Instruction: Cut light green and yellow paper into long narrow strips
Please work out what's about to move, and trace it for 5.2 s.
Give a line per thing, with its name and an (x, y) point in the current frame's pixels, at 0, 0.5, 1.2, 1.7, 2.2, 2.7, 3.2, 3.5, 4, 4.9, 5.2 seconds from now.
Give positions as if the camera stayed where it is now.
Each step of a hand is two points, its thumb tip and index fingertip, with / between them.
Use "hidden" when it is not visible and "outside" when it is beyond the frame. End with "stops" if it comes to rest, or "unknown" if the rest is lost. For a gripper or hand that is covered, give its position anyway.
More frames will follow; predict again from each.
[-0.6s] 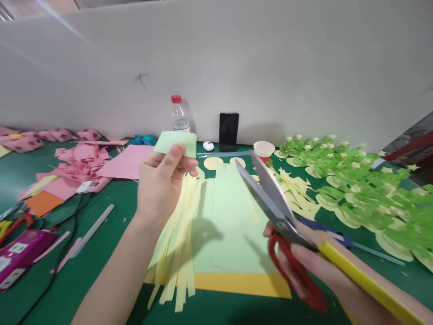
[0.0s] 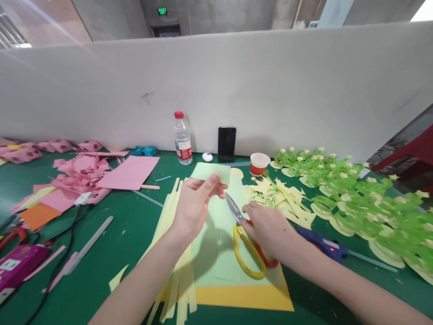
scissors with red and yellow handles: (247, 233) (257, 239) (257, 239) (257, 239) (257, 239) (257, 239) (257, 239) (257, 239) (257, 239) hidden hidden
light green paper strip: (211, 173) (237, 180) (242, 230) (264, 243) (285, 240) (267, 246) (265, 238) (265, 237) (263, 236) (259, 225) (261, 225)
left hand: (227, 173)/(220, 191) (255, 211)/(265, 252) (250, 200)/(260, 212) (265, 221)/(270, 226) (291, 321)/(275, 304) (246, 199)/(235, 225) (246, 195)/(251, 216) (249, 201)/(266, 221) (245, 201)/(248, 226) (249, 209)/(243, 240) (252, 211)/(239, 243)
right hand: (242, 220)/(244, 222) (279, 176)/(288, 197) (264, 164)/(273, 181) (254, 176)/(252, 181) (266, 164)/(265, 174) (260, 186)/(281, 214) (260, 195)/(276, 219) (259, 196)/(282, 223) (256, 201)/(271, 224) (260, 205)/(285, 228) (263, 200)/(284, 229)

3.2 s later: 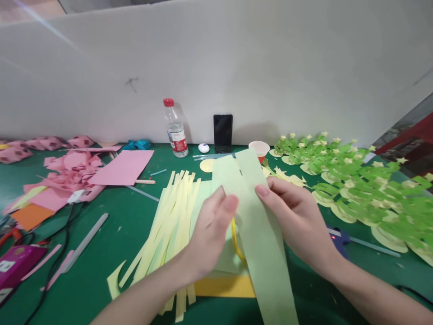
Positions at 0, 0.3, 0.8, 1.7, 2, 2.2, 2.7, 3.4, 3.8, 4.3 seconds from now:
light green paper strip: (261, 237) (261, 236) (259, 234) (255, 222) (257, 221) (257, 225) (257, 227) (260, 228) (265, 240) (267, 242)
left hand: (239, 189)/(246, 211) (243, 195)/(263, 217) (238, 195)/(243, 223) (243, 204)/(237, 239) (247, 206)/(233, 242) (246, 204)/(235, 241) (247, 204)/(233, 242) (249, 206)/(227, 241) (246, 201)/(238, 241) (248, 205)/(231, 238)
right hand: (256, 187)/(274, 214) (255, 189)/(281, 217) (252, 195)/(268, 219) (256, 199)/(284, 224) (260, 193)/(283, 224) (258, 192)/(278, 223) (260, 190)/(277, 222) (260, 196)/(288, 228) (262, 192)/(281, 227) (259, 197)/(284, 224)

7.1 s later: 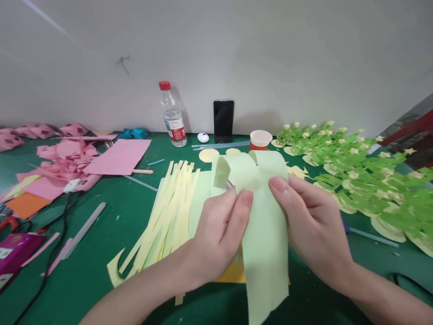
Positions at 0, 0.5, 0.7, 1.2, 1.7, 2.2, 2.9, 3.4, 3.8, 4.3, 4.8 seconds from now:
light green paper strip: (264, 217) (261, 215) (260, 215) (266, 219) (264, 222) (267, 219) (261, 215) (256, 201) (252, 199) (250, 183) (233, 178)
left hand: (252, 193)/(244, 226) (251, 191)/(245, 225) (250, 190)/(243, 223) (252, 194)/(237, 227) (248, 190)/(249, 221) (250, 192)/(232, 224) (245, 183)/(252, 215) (245, 188)/(246, 221) (244, 185)/(243, 219) (251, 191)/(248, 228) (240, 185)/(238, 217)
right hand: (267, 182)/(289, 217) (265, 178)/(282, 217) (266, 180)/(282, 218) (265, 181)/(288, 213) (264, 180)/(287, 211) (258, 182)/(280, 211) (256, 189)/(277, 218) (260, 185)/(271, 215) (259, 184)/(267, 212) (259, 184)/(264, 207) (268, 177)/(270, 205)

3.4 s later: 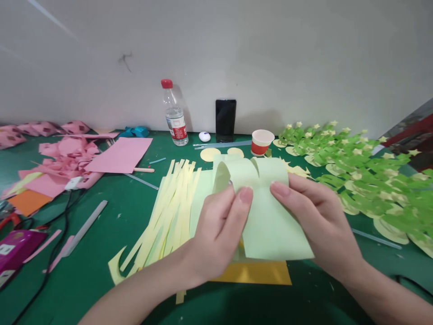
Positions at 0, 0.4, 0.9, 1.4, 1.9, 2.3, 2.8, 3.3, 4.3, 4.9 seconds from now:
light green paper strip: (260, 200) (256, 199) (254, 183) (237, 177) (186, 155) (175, 151) (249, 201) (255, 208) (231, 240) (234, 254)
light green paper strip: hidden hidden hidden hidden (258, 158) (260, 189) stops
left hand: (250, 188)/(250, 221) (249, 185)/(247, 219) (255, 190)/(252, 228) (245, 185)/(241, 217) (190, 144)/(188, 186) (180, 137)/(182, 188) (257, 219)/(226, 242) (241, 170)/(238, 198) (271, 237)/(271, 203) (285, 212)/(277, 196)
right hand: (265, 185)/(276, 215) (264, 183)/(271, 212) (264, 184)/(269, 207) (272, 176)/(274, 205) (263, 134)/(260, 150) (225, 205)/(233, 217) (261, 163)/(244, 197) (241, 201)/(243, 215) (278, 184)/(276, 192) (279, 191)/(271, 205)

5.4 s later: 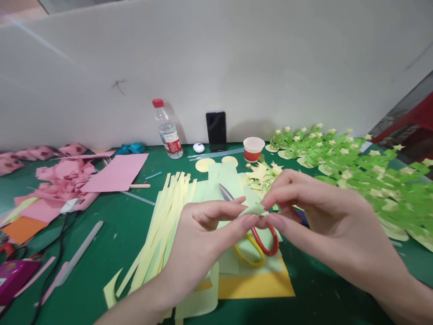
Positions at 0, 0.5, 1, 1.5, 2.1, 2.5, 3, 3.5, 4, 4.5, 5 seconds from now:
light green paper strip: (213, 275) (222, 270) (222, 279) (232, 299) (239, 254) (234, 259) (233, 247) (243, 219) (241, 223) (239, 223) (233, 241)
left hand: (257, 215)/(264, 216) (252, 219)/(265, 221) (249, 223)/(264, 225) (257, 229)/(272, 237) (252, 214)/(260, 226) (248, 223)/(257, 239) (252, 223)/(256, 240) (246, 214)/(248, 224) (248, 221)/(255, 230) (251, 224)/(248, 231) (252, 238)/(250, 248)
right hand: (262, 210)/(257, 218) (262, 214)/(258, 228) (260, 216)/(259, 233) (267, 225)/(268, 242) (266, 207)/(266, 214) (241, 236)/(248, 242) (264, 220)/(277, 218) (279, 187)/(294, 194) (280, 189)/(291, 195) (280, 195)/(291, 194) (272, 210)/(265, 202)

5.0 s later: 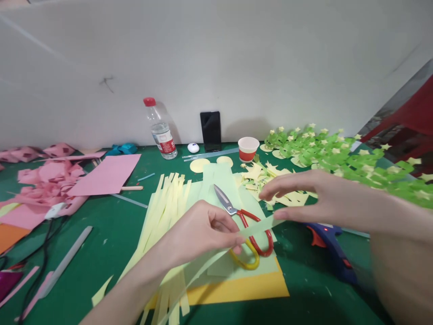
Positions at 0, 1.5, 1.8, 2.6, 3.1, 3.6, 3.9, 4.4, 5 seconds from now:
light green paper strip: (227, 246) (229, 265) (229, 264) (231, 245) (241, 248) (236, 258) (237, 266) (238, 264) (244, 251)
left hand: (246, 243)/(244, 252) (243, 252)/(239, 270) (234, 251)/(233, 272) (242, 254)/(237, 265) (251, 249)/(254, 259) (263, 250)/(257, 267) (267, 261)/(257, 275) (270, 269)/(252, 271) (264, 266)/(250, 264)
right hand: (266, 213)/(259, 205) (251, 242)/(245, 251) (251, 248)/(247, 257) (292, 198)/(300, 207) (260, 238)/(271, 264) (263, 243)/(282, 263) (272, 245)/(293, 263) (282, 237)/(311, 259) (290, 229)/(324, 252)

